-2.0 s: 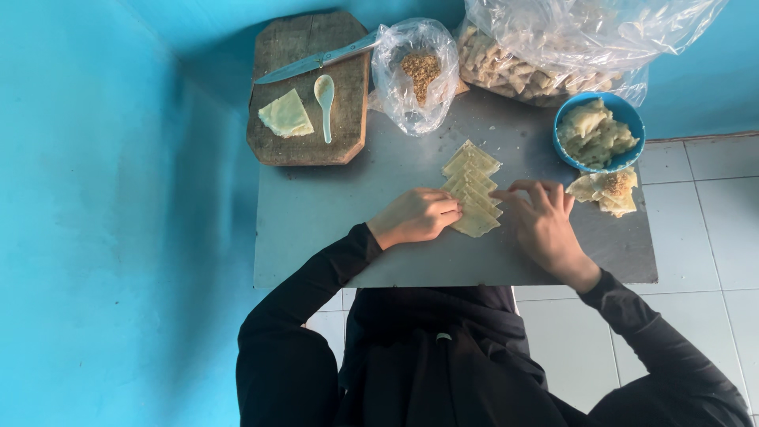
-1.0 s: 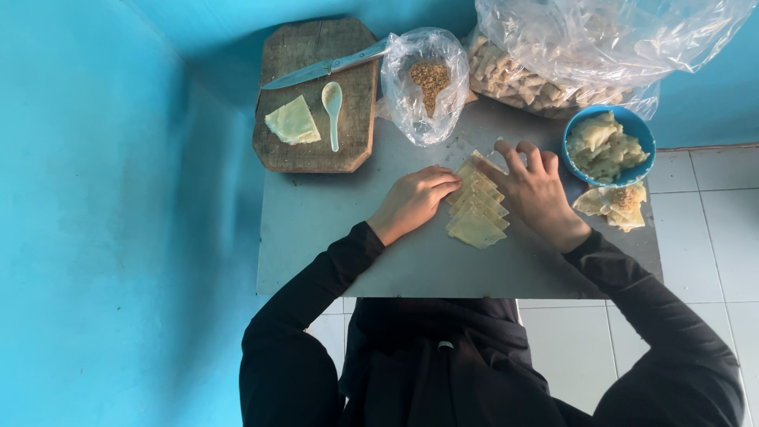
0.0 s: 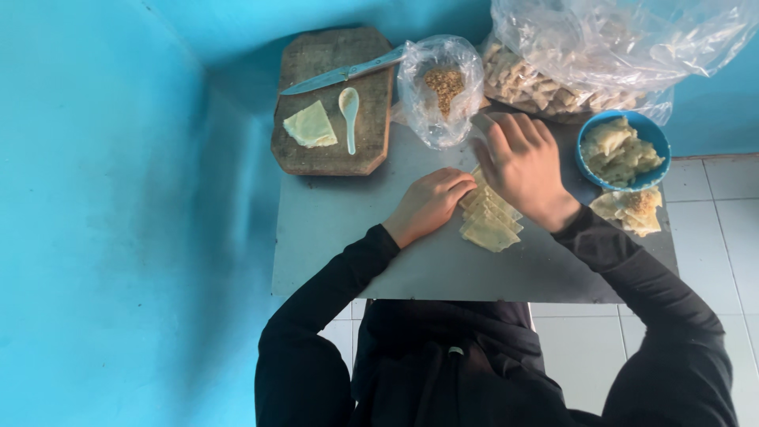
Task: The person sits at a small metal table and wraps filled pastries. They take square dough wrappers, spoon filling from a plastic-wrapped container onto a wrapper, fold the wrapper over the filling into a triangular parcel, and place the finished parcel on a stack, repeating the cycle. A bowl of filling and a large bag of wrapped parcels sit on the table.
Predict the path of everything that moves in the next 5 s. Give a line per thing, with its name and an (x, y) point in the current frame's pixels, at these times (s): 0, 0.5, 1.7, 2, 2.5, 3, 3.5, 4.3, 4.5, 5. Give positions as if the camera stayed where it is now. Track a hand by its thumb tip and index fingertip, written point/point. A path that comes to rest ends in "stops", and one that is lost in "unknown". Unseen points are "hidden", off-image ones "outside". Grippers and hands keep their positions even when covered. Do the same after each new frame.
small white plastic spoon: (350, 115) (350, 115) hidden hidden (484, 113) (465, 108) (470, 104) (514, 205) (513, 226) (511, 229)
small clear plastic bag of brown filling: (441, 91) (441, 91) (446, 72) (448, 81) (442, 101) (438, 98) stops
left hand: (456, 194)/(470, 187) (464, 197)/(470, 181) (439, 152)/(462, 122) (439, 145)/(452, 125) (422, 142)/(429, 123) (434, 148)/(433, 126) (425, 157)/(432, 130) (457, 236)/(454, 222) (458, 243)/(465, 229) (464, 234)/(464, 227)
right hand: (474, 142)/(487, 132) (352, 150)/(355, 117) (489, 114)/(481, 99) (485, 138)/(477, 125) (506, 125)/(503, 112) (477, 115)/(475, 108) (487, 101)/(484, 97) (546, 208)/(536, 200) (541, 228)/(533, 219) (534, 232)/(529, 219)

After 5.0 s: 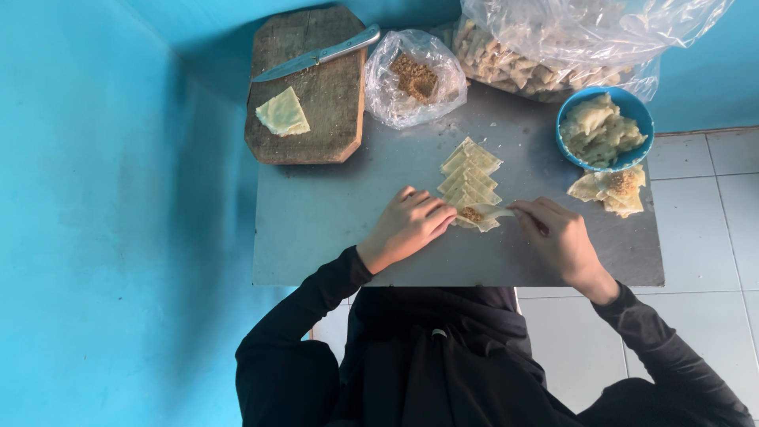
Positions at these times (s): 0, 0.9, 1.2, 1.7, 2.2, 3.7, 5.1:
small white plastic spoon: (496, 213) (484, 221) (485, 215) (492, 218) (472, 120) (427, 96) (427, 96)
left hand: (449, 219)/(449, 213) (447, 219)/(449, 214) (448, 221)/(449, 216) (447, 221)/(450, 216) (448, 224)/(453, 218) (454, 225)/(461, 213) (452, 237)/(462, 217)
right hand: (521, 216)/(515, 202) (524, 250)/(503, 223) (527, 245)/(510, 217) (523, 220)/(515, 210) (503, 134)/(508, 123) (495, 227)/(500, 214) (481, 238)/(472, 221)

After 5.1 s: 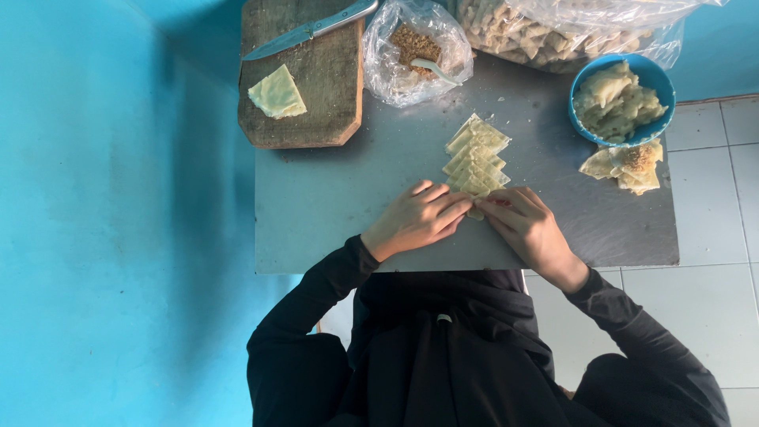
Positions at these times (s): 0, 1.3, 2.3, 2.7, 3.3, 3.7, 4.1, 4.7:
pale yellow dough wrapper: (477, 205) (474, 203) (474, 201) (472, 199) (473, 199) (473, 192) (470, 192) (472, 186)
left hand: (459, 218)/(469, 197) (466, 204)/(458, 200) (467, 204)/(453, 201) (462, 198)/(454, 190) (463, 200)/(458, 193) (467, 192)/(453, 189) (467, 199)/(464, 188) (464, 192)/(461, 179)
right hand: (489, 219)/(480, 202) (488, 207)/(485, 197) (481, 198)/(488, 190) (479, 195)/(488, 183) (484, 197)/(481, 187) (480, 189)/(485, 180) (481, 200)/(476, 182) (486, 195)/(477, 176)

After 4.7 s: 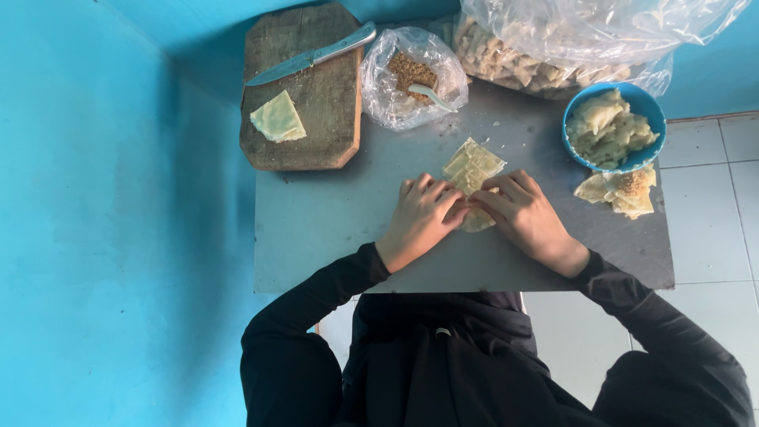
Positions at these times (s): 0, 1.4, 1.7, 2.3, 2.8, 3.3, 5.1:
pale yellow dough wrapper: (470, 204) (563, 103) outside hidden hidden hidden hidden
left hand: (462, 209)/(459, 197) (462, 243)/(466, 232) (467, 249)/(471, 240) (468, 241)/(471, 232) stops
right hand: (484, 213)/(475, 195) (594, 134)/(606, 93) outside (462, 142)/(456, 102) (434, 120)/(426, 105) (451, 97)/(449, 85) (469, 83)/(459, 82)

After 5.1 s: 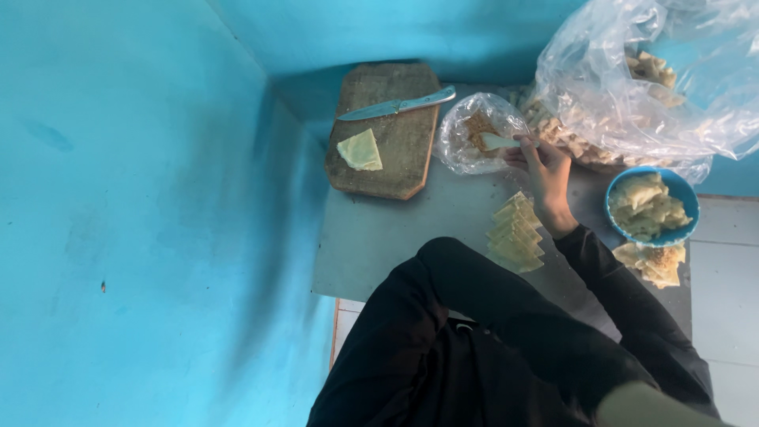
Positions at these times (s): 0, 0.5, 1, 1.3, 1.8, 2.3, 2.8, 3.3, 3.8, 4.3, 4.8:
small white plastic spoon: (503, 142) (506, 139) (500, 137) (514, 148) (542, 245) (531, 244) (523, 242) (520, 260) (532, 251) (543, 183) (499, 150)
right hand: (526, 141)/(516, 137) (530, 135)/(519, 131) (525, 134)/(514, 131) (555, 148)/(539, 144) (582, 237)/(564, 235) (565, 244)/(553, 239) (553, 256)/(549, 250) (545, 293)/(540, 277) (572, 252)/(558, 249) (579, 197)/(566, 187) (516, 154)/(512, 146)

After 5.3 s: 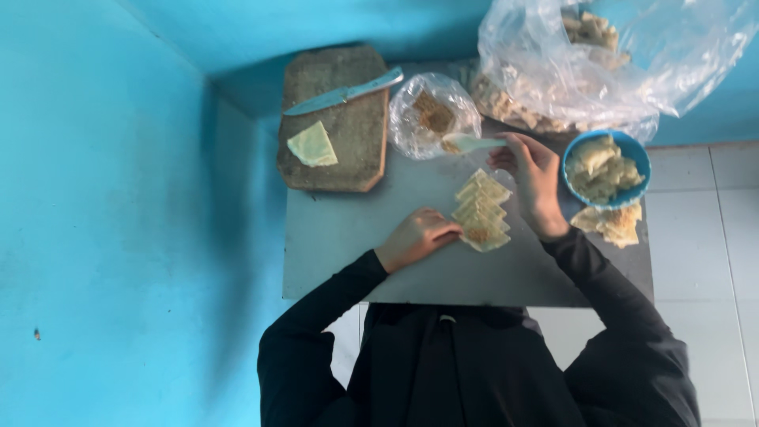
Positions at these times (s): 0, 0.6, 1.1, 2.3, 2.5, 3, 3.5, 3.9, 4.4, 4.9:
small white plastic spoon: (470, 144) (500, 217) (489, 237) (518, 210) (495, 160) (450, 128) stops
right hand: (514, 140)/(499, 139) (537, 214)/(524, 212) (523, 263)/(515, 250) (562, 214)/(546, 208) (529, 181)/(523, 168) (476, 180)/(479, 154) (508, 249)/(505, 238) (510, 254)/(498, 238) (489, 256)/(484, 238) (497, 265)/(482, 241)

